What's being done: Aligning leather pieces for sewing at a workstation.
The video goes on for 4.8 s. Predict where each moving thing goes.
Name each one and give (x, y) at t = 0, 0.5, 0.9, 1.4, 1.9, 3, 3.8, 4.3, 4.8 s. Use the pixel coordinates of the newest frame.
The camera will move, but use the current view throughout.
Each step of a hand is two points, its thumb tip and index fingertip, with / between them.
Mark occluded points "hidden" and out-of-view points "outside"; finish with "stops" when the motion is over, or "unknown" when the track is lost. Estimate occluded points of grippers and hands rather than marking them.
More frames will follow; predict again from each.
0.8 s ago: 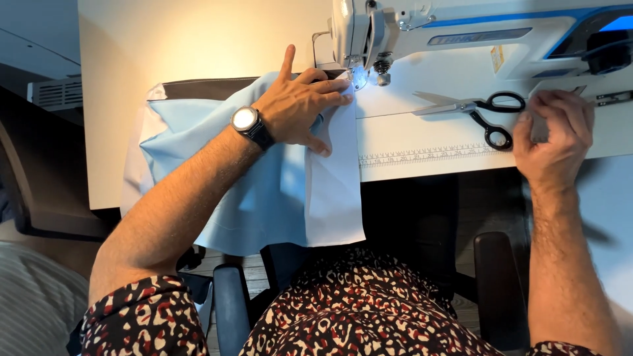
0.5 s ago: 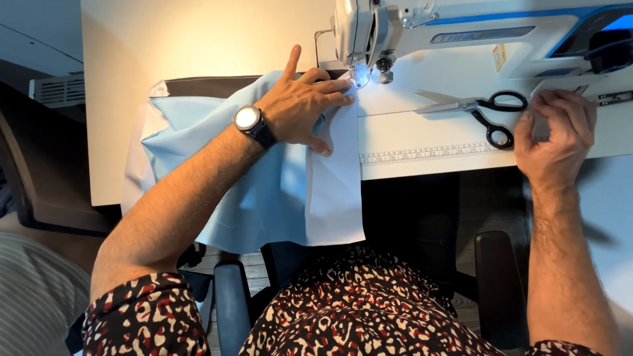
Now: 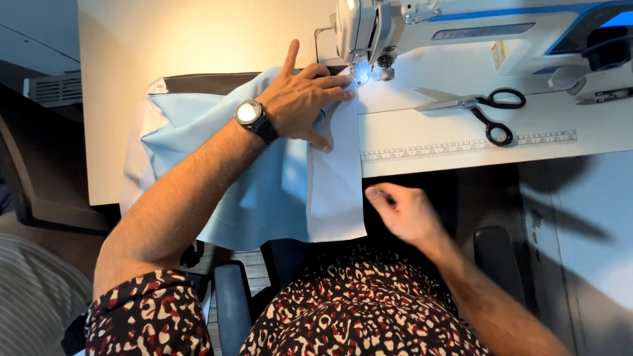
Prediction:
light blue and white leather panels: (253, 158) (252, 159) (253, 157) (253, 155) (253, 152) (258, 139) (258, 132) (258, 123) (257, 113)
left hand: (323, 155)/(349, 97) (322, 151)/(348, 93) (321, 152)/(347, 94) (320, 147)/(346, 90) (322, 144)/(344, 78) (323, 126)/(335, 60) (322, 123)/(336, 56) (319, 114)/(333, 53) (316, 98)/(334, 40)
right hand: (372, 191)/(377, 192) (352, 194)/(346, 200) (351, 194)/(345, 198) (352, 190)/(346, 194) (354, 186)/(349, 190) (363, 189)/(362, 190) (367, 187)/(362, 191) (370, 187)/(376, 180) (358, 189)/(367, 166)

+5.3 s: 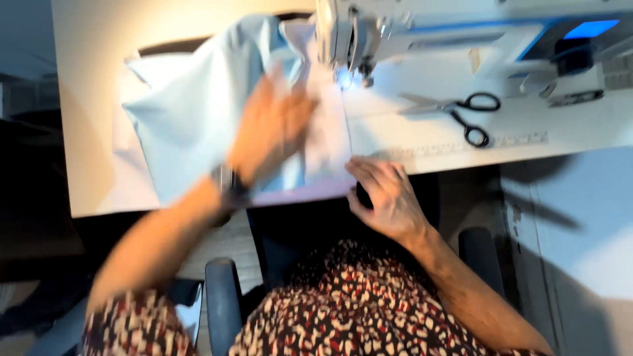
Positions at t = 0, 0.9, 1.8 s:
light blue and white leather panels: (235, 112) (223, 116) (224, 115)
left hand: (310, 133)/(313, 99) (292, 203)/(297, 189) (325, 189)/(331, 170)
right hand: (351, 196)/(353, 165) (352, 185)/(336, 169) (446, 108)/(435, 90)

